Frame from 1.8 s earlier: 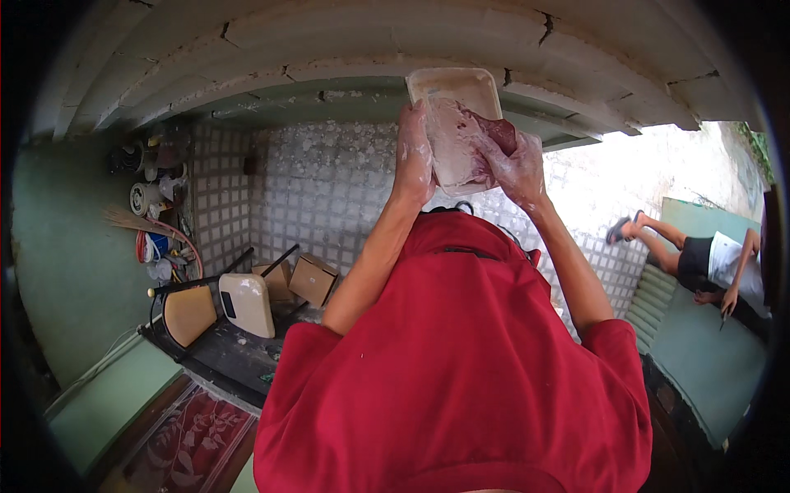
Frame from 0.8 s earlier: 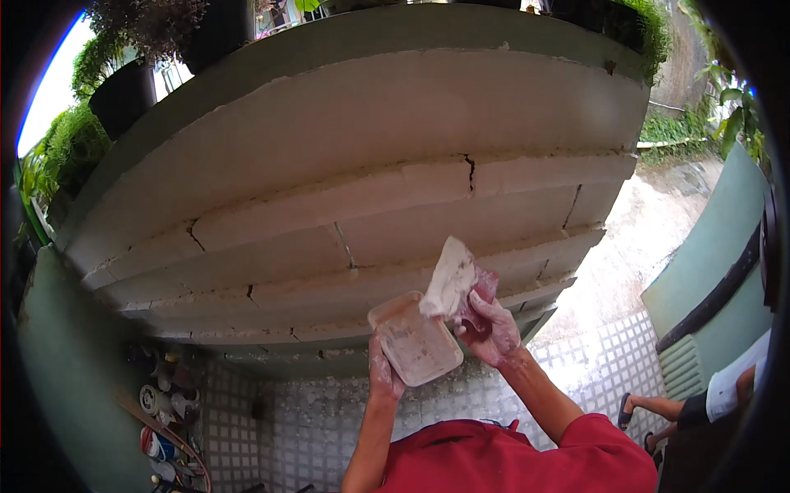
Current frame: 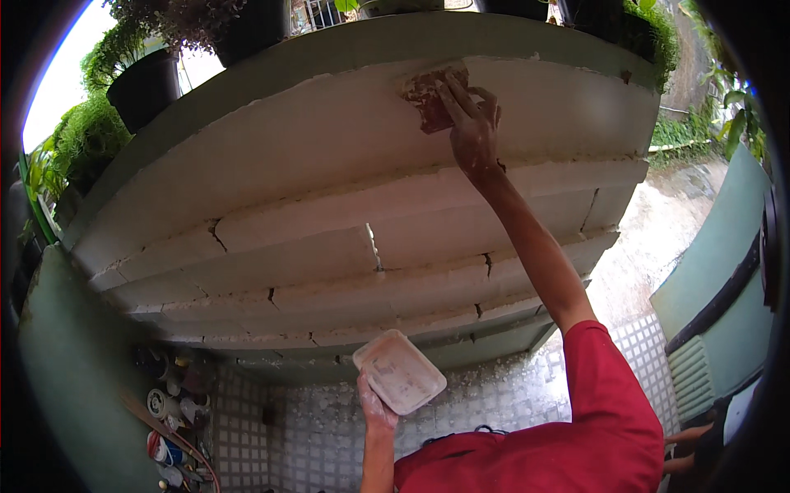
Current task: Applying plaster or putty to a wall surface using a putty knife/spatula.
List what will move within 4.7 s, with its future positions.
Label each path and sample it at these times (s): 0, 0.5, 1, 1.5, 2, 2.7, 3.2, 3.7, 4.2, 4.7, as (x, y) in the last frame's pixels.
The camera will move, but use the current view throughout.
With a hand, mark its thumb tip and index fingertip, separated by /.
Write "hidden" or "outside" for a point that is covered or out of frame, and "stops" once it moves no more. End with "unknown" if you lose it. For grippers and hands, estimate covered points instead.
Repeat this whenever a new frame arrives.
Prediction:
white rectangular plastic tray: (400, 371) (380, 380) (382, 384) (392, 382) (403, 386) (406, 386) (404, 388) (396, 387) (385, 389) (375, 391)
red putty spatula: (438, 96) (429, 130) (434, 126) (442, 126) (469, 160) (485, 153) (483, 136) (527, 125) (426, 122) (496, 104)
left hand: (360, 372)/(375, 357) (343, 378)/(358, 364) (345, 384)/(359, 369) (355, 381)/(368, 367) (365, 385)/(379, 370) (369, 386)/(384, 369) (367, 386)/(381, 370) (358, 387)/(373, 371) unknown
right hand: (459, 117)/(440, 90) (451, 151)/(435, 122) (457, 147)/(440, 118) (464, 150)/(449, 123) (491, 169)/(466, 149) (506, 170)/(492, 153) (503, 153)/(493, 126) (522, 144)/(522, 147) (434, 144)/(437, 139) (492, 120)/(490, 107)

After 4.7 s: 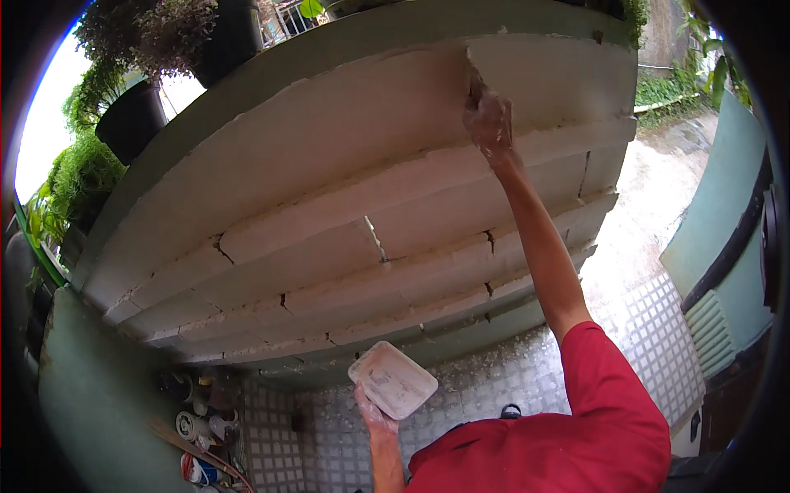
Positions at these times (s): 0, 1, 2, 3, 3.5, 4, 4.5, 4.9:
white rectangular plastic tray: (394, 380) hidden (382, 377) (387, 391) (388, 399) (397, 382) (395, 387) (366, 384)
red putty spatula: (473, 79) (420, 68) (401, 80) (406, 113) (435, 109) (367, 110) (428, 75) (350, 105)
right hand: (471, 95)/(468, 83) (435, 94)/(427, 77) (416, 94)/(392, 81) (423, 122)/(394, 105) (448, 122)/(432, 111) (378, 130)/(372, 116) (428, 90)/(431, 95) (365, 116)/(362, 114)

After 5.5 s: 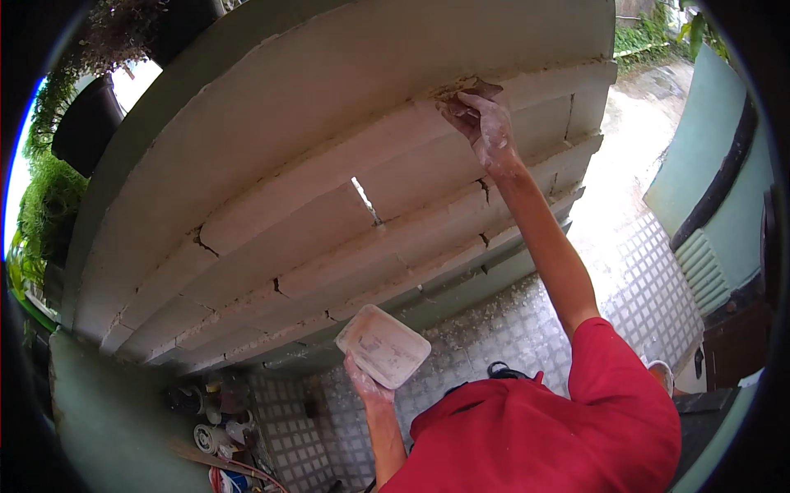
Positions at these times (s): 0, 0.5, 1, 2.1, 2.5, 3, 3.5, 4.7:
white rectangular plastic tray: (384, 346) (387, 341) (373, 335) (382, 333) (378, 340) (376, 339) (375, 338) (347, 346)
red putty spatula: (463, 99) (447, 90) (438, 68) (448, 59) (481, 52) (359, 85) (446, 83) (479, 39)
right hand: (471, 92)/(460, 91) (451, 69)/(438, 78) (440, 43)/(429, 50) (437, 49)/(428, 57) (478, 62)/(478, 66) (370, 110)/(377, 106) (450, 73)/(441, 84) (472, 38)/(478, 40)

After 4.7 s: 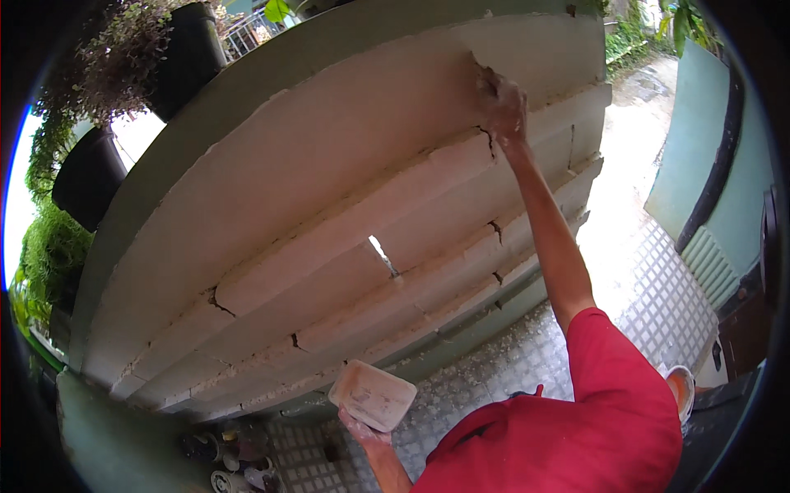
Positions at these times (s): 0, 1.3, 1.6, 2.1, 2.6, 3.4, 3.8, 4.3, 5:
white rectangular plastic tray: (373, 396) (366, 405) (363, 404) (367, 412) (356, 411) (355, 420) (359, 417) (343, 435) (354, 437)
red putty spatula: (484, 81) (468, 104) (337, 138) (312, 119) (316, 103) (375, 94) (307, 134) (367, 88) (385, 114)
left hand: (338, 407)/(347, 387) (334, 413)/(344, 394) (331, 414)/(340, 395) (333, 423)/(341, 404) (323, 423)/(332, 404) (323, 432)/(330, 412) (325, 430)/(333, 410) (314, 449)/(320, 429) (323, 448)/(331, 428)
right hand: (478, 81)/(483, 81) (464, 105)/(466, 102) (354, 150)/(350, 139) (314, 144)/(296, 127) (325, 128)/(309, 120) (382, 95)/(386, 94) (315, 138)/(312, 134) (372, 98)/(365, 82) (387, 124)/(384, 130)

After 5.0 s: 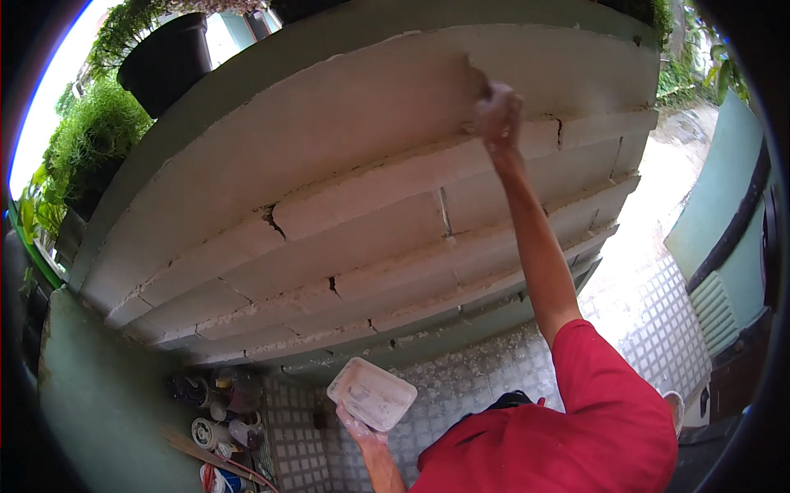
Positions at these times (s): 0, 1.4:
red putty spatula: (478, 81) (378, 104)
right hand: (479, 90)/(474, 95) (386, 94)/(378, 83)

